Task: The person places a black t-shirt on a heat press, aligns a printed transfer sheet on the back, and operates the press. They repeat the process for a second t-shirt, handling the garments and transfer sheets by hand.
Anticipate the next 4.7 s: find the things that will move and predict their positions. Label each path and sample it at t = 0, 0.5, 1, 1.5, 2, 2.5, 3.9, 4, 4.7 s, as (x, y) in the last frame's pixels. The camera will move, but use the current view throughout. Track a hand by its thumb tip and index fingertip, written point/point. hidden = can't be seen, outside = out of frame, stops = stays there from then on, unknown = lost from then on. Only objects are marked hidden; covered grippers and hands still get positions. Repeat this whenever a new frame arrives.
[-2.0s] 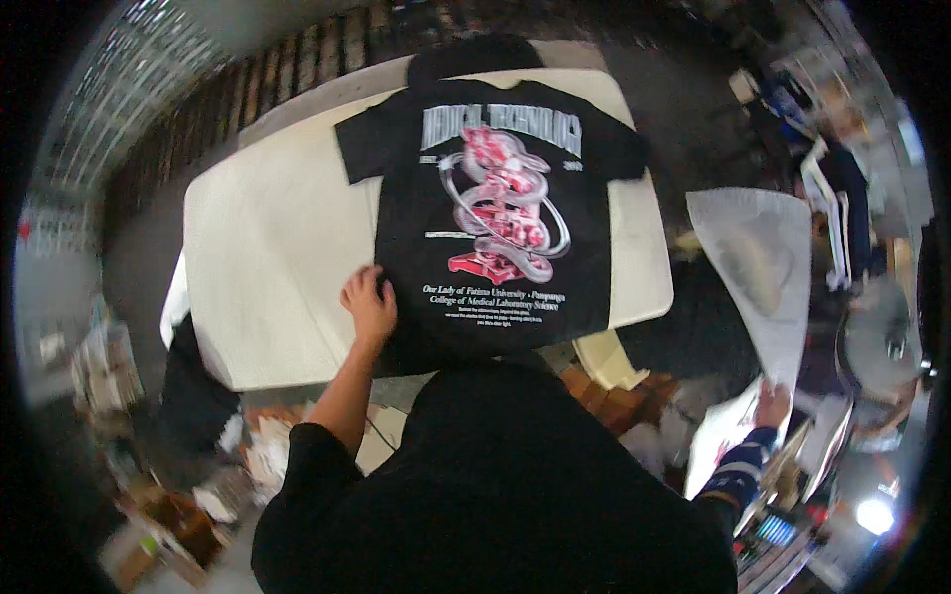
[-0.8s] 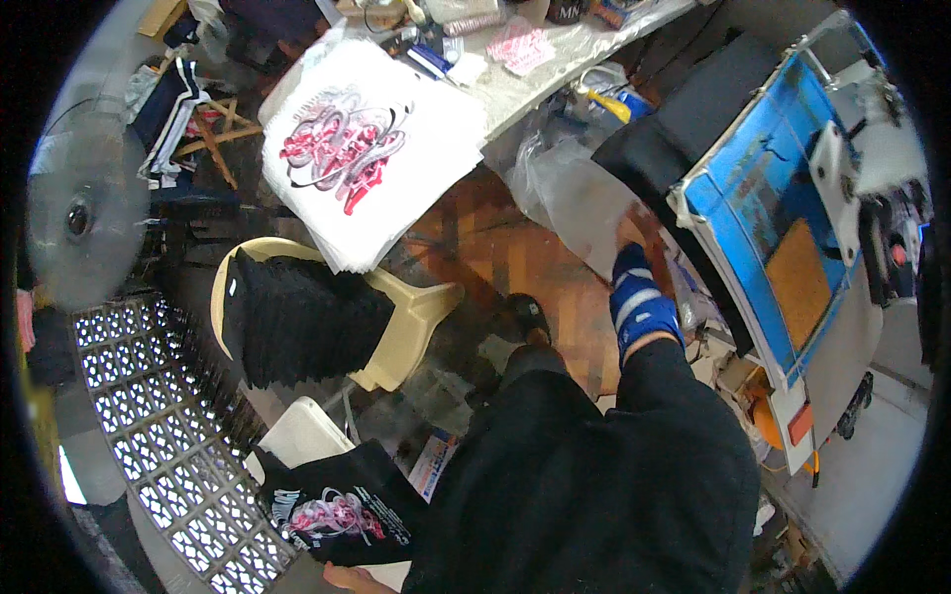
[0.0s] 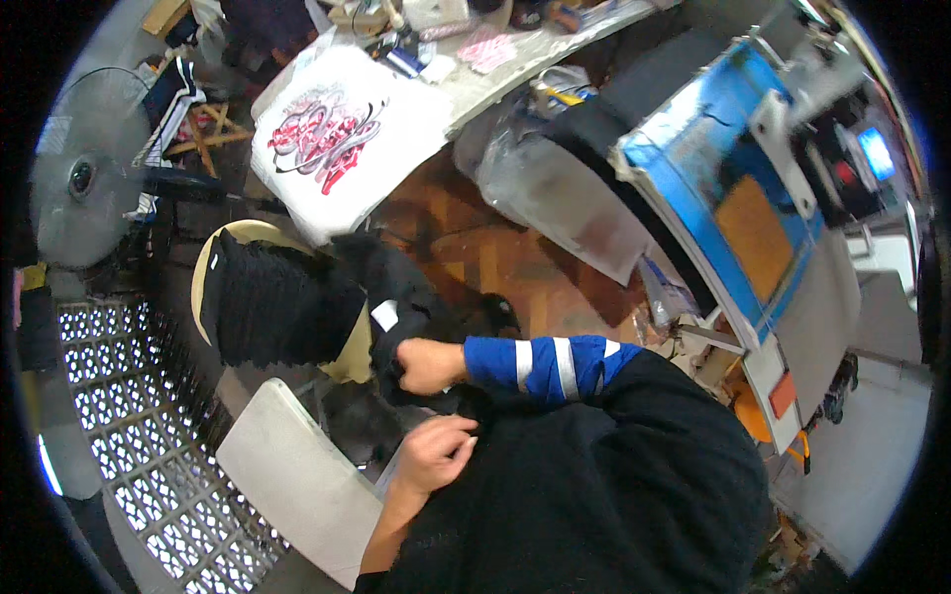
black t-shirt with large pink and white print: (404, 319) (628, 397) (665, 416) (707, 368) (807, 306) (742, 297) (737, 287) (742, 287) (787, 237)
blue sliding heat press head: (736, 186) (736, 186) (736, 186) (736, 186) (736, 186) (736, 186) (779, 164) (785, 173) (889, 336)
left hand: (458, 440)/(454, 435) (626, 446)/(628, 433) (731, 468)/(734, 456) (793, 377)/(800, 370) (913, 222)/(915, 210) (830, 194)/(827, 177) (771, 133)/(730, 115) (778, 147)/(739, 127) (823, 397)/(828, 382)
right hand: (403, 386)/(413, 384) (678, 484)/(696, 463) (688, 472)/(716, 445) (778, 445)/(790, 430) (905, 386)/(905, 383) (860, 294)/(860, 293) (829, 338)/(826, 340) (833, 341)/(829, 343) (855, 410)/(859, 400)

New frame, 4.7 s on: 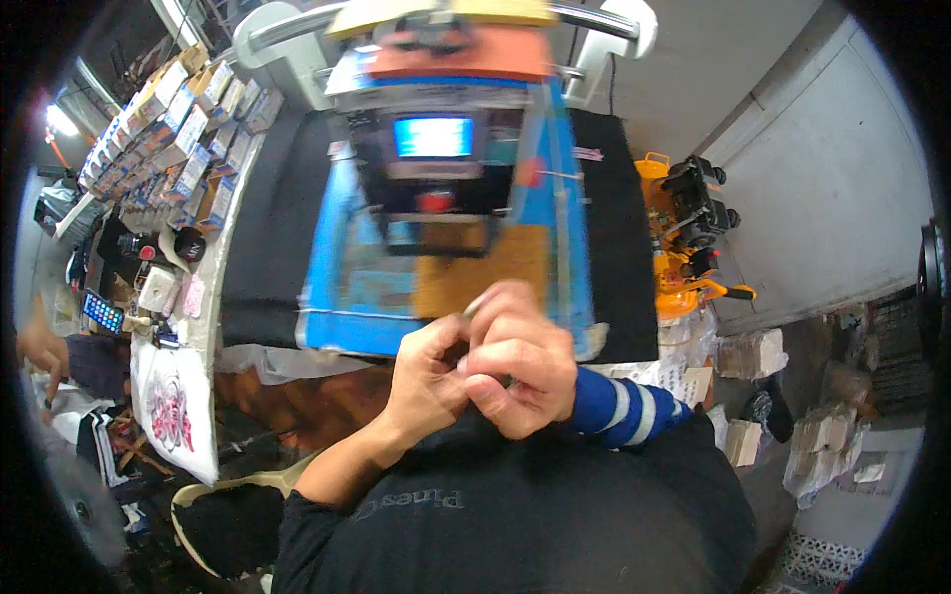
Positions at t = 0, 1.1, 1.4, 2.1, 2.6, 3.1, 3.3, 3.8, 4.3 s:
blue sliding heat press head: (446, 215) (574, 209) (580, 212) (558, 198) stops
black t-shirt with small chest logo: (282, 223) (282, 223) (282, 223) (318, 226) (199, 259) (388, 489) (338, 445) (244, 378) (178, 221)
left hand: (488, 356)/(482, 334) (447, 187)/(453, 160) (393, 139)/(390, 126) (253, 171)/(266, 172) (259, 214)/(240, 179) (306, 431)/(323, 403) (257, 436)/(262, 418) (173, 369)/(165, 364) (155, 156)/(158, 153)
right hand: (471, 367)/(476, 345) (689, 219)/(721, 212) (703, 229)/(731, 227) (352, 195)/(357, 186) (265, 206)/(275, 166) outside/(577, 585) (470, 470)/(473, 463) (419, 396)/(406, 380) (396, 73)/(410, 67)

